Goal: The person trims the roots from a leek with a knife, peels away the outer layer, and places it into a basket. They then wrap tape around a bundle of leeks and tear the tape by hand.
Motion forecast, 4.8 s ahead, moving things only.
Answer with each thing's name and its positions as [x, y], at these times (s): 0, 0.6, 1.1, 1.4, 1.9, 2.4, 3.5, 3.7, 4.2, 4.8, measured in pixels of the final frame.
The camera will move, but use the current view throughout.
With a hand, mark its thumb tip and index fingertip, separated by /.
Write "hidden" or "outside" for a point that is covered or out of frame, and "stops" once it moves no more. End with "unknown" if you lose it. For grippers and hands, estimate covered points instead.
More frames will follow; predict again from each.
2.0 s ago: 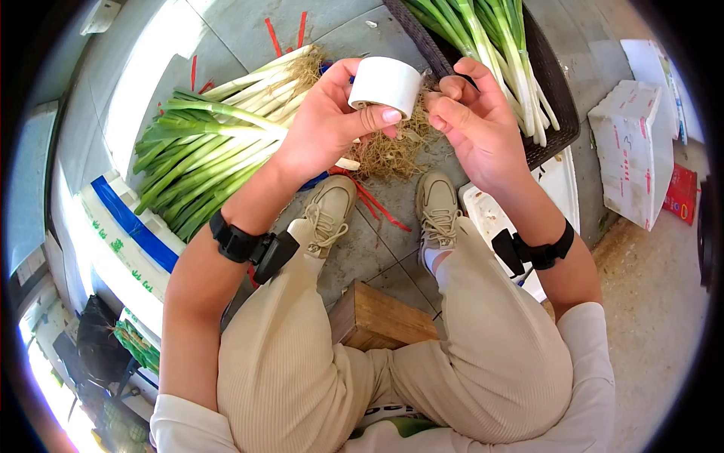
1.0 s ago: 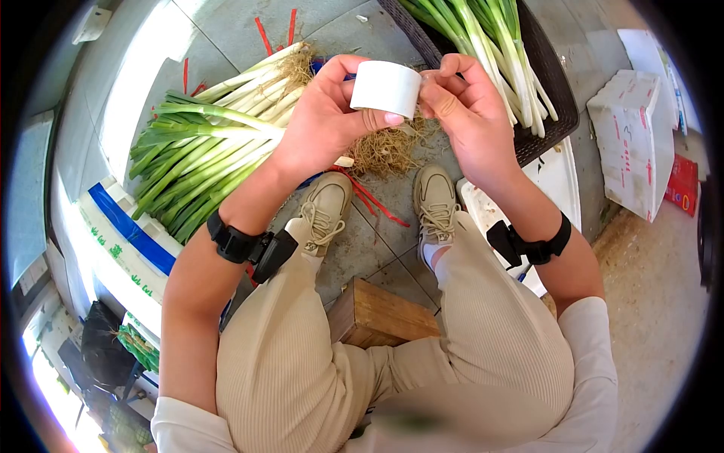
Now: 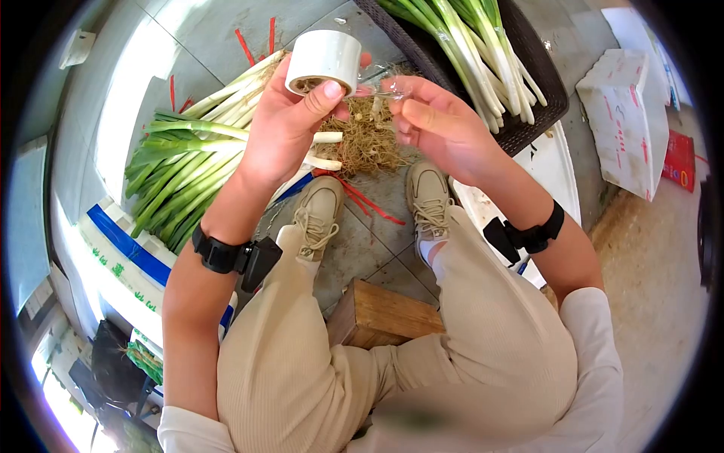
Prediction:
roll of clear tape: [324, 63] [329, 63] [335, 66] [344, 71] [343, 69] [380, 80] [439, 58] [441, 55] [452, 44] [448, 53]
left hand: [338, 75]/[341, 47] [335, 72]/[350, 46] [342, 79]/[358, 50] [352, 86]/[369, 53] [352, 87]/[365, 55] [378, 84]/[404, 63] [411, 130]/[440, 111] [439, 145]/[444, 144] [447, 149]/[453, 167] [472, 175]/[476, 195]
right hand: [410, 102]/[383, 85] [395, 113]/[394, 114] [419, 87]/[391, 81] [419, 90]/[398, 82] [428, 104]/[410, 90] [421, 113]/[411, 64] [419, 107]/[419, 73] [424, 89]/[420, 59] [427, 77]/[444, 59] [415, 81]/[429, 49]

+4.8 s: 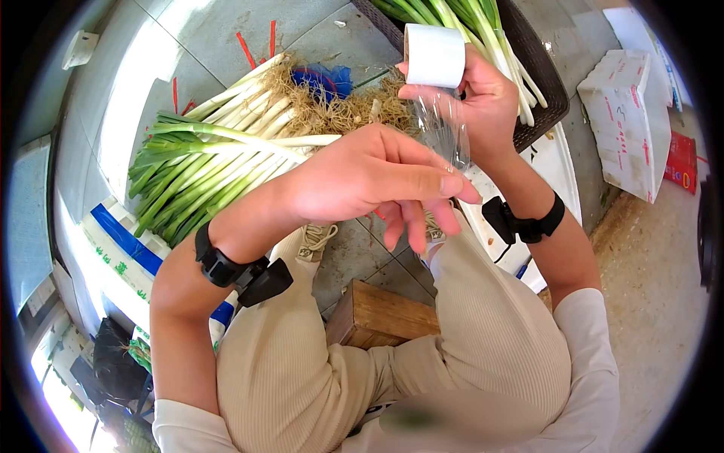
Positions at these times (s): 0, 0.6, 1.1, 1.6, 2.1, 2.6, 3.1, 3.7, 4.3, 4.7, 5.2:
roll of clear tape: [434, 55] [455, 51] [447, 72] [446, 76] [451, 75] [442, 74] [444, 73] [442, 72] [450, 72] [448, 74] [443, 76]
small bunch of trimmed leeks: [232, 139] [232, 139] [232, 139] [235, 145] [235, 144] [226, 150] [215, 151] [215, 151] [213, 149] [209, 155] [220, 149]
left hand: [457, 176]/[464, 196] [447, 194]/[455, 208] [286, 165]/[299, 138] [292, 164]/[299, 153] [292, 149]/[312, 136] [293, 151]/[304, 127] [270, 154]/[247, 149] [227, 136]/[230, 141] [221, 137]/[225, 141] [208, 152]/[207, 145] [222, 136]/[224, 141]
right hand: [404, 84]/[418, 52] [419, 83]/[428, 42] [422, 106]/[430, 68] [422, 106]/[428, 76] [429, 100]/[433, 68] [422, 99]/[426, 69] [424, 96]/[426, 68] [425, 97]/[425, 66] [433, 96]/[432, 68] [435, 97]/[432, 68] [428, 100]/[426, 68]

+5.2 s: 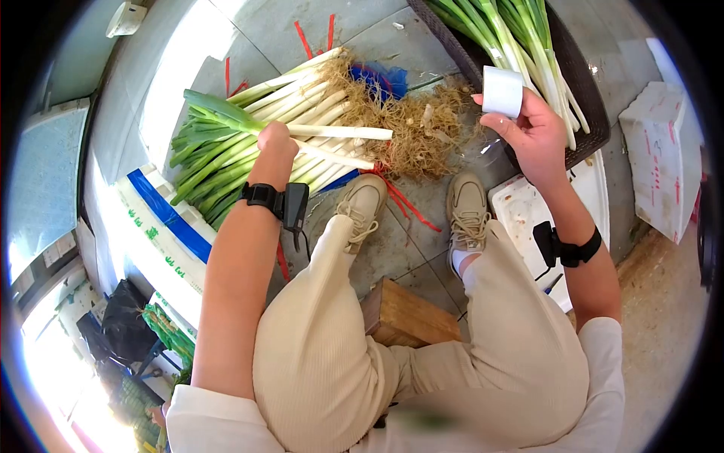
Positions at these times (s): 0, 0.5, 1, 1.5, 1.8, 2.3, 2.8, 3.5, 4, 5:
roll of clear tape: [501, 92] [509, 87] [509, 93] [487, 114] [479, 114] [477, 113] [481, 108] [491, 98] [486, 102] [473, 116]
small bunch of trimmed leeks: [273, 131] [292, 85] [412, 63] [427, 81] [415, 93] [418, 80] [433, 75] [456, 77] [427, 54] [453, 84]
left hand: [273, 119]/[274, 125] [298, 70]/[290, 72] [420, 76]/[429, 54] [438, 96]/[449, 78] [437, 110]/[442, 86] [453, 111]/[446, 81] [464, 104]/[458, 83] [473, 109]/[472, 89] [459, 90]/[450, 61] [471, 88]/[438, 100]
right hand: [485, 113]/[486, 83] [496, 110]/[495, 77] [500, 107]/[497, 97] [484, 106]/[504, 138] [476, 117]/[470, 118] [467, 134]/[467, 118] [470, 129]/[474, 111] [473, 111]/[490, 107] [478, 110]/[476, 112] [473, 105]/[478, 128]

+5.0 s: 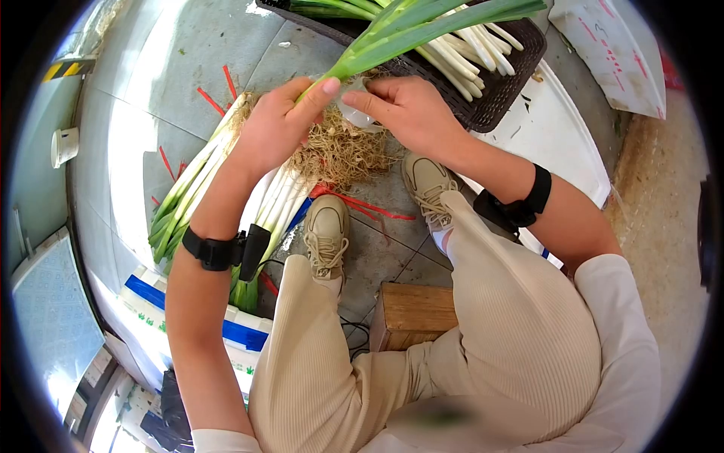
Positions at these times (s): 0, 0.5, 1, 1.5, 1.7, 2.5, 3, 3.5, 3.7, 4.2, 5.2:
small bunch of trimmed leeks: [322, 86] [330, 85] [335, 90] [349, 113] [343, 112] [351, 121] [380, 100] [359, 87] [360, 85] [346, 82] [350, 109]
left hand: [335, 82]/[323, 108] [324, 73]/[330, 98] [313, 60]/[335, 110] [326, 81]/[353, 120] [317, 90]/[348, 117] [330, 99]/[357, 108] [294, 196]/[279, 175] [328, 122]/[334, 62] [327, 121]/[347, 64] [316, 117]/[324, 74] [321, 144]/[349, 142]
right hand: [346, 98]/[375, 113] [342, 96]/[383, 110] [353, 108]/[360, 74] [359, 138]/[325, 88] [361, 137]/[327, 90] [363, 147]/[331, 98] [383, 123]/[362, 81] [367, 104]/[356, 67] [363, 106]/[353, 71] [352, 108]/[344, 77] [361, 131]/[327, 83]

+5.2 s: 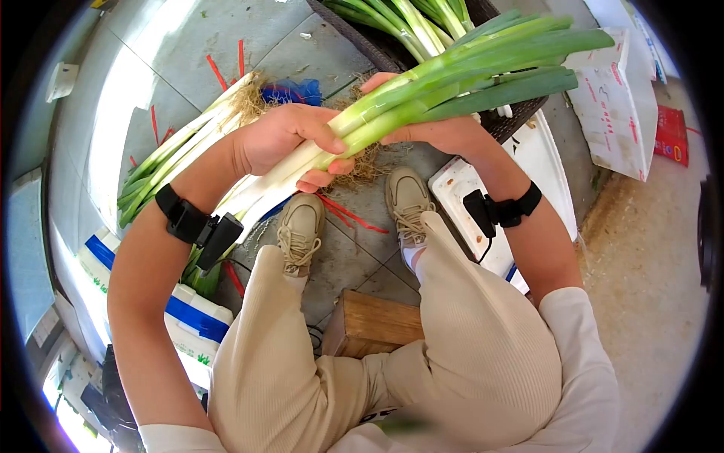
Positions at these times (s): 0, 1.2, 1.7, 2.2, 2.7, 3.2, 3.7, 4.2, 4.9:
small bunch of trimmed leeks: [376, 114] [367, 86] [372, 93] [382, 114] [393, 90] [374, 92] [378, 99] stops
left hand: [343, 140]/[365, 145] [338, 114]/[357, 69] [353, 126]/[368, 102] [354, 136]/[359, 164] [333, 127]/[344, 76] [309, 132]/[334, 84] [317, 137]/[338, 91] [332, 139]/[337, 97] [333, 137]/[335, 97]
right hand: [379, 138]/[359, 85] [372, 116]/[361, 79] [378, 112]/[362, 66] [379, 144]/[350, 83] [382, 108]/[373, 68] [374, 115]/[359, 76] [376, 121]/[362, 81] [378, 121]/[363, 83] [380, 128]/[360, 87]

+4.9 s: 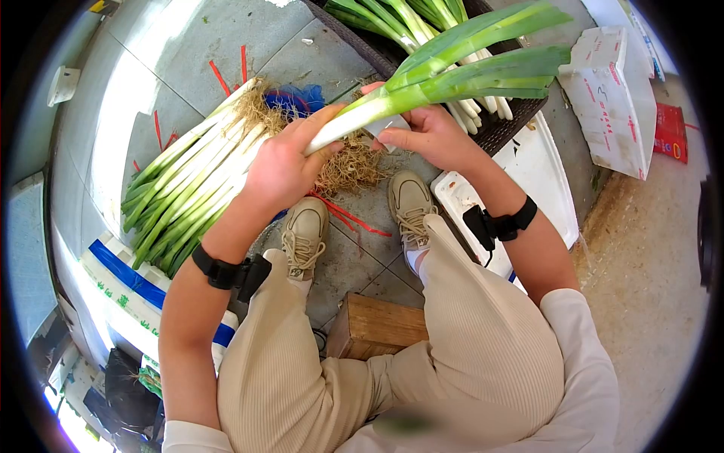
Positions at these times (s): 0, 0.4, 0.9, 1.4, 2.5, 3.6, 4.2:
roll of clear tape: [388, 130] [392, 121] [393, 126] [395, 131] [402, 144] hidden [393, 131]
small bunch of trimmed leeks: [384, 101] [386, 101] [396, 119] [405, 94] [390, 112] [388, 107] [398, 92]
left hand: [337, 143]/[339, 103] [340, 149]/[342, 122] [352, 164]/[363, 177] [363, 135]/[354, 88] [355, 141]/[354, 169] [338, 150]/[332, 121] [336, 136]/[324, 97]
right hand: [383, 134]/[364, 93] [380, 131]/[366, 91] [392, 150]/[368, 98] [389, 107]/[383, 80] [387, 142]/[365, 96] [375, 128]/[365, 77] [385, 108]/[375, 101]

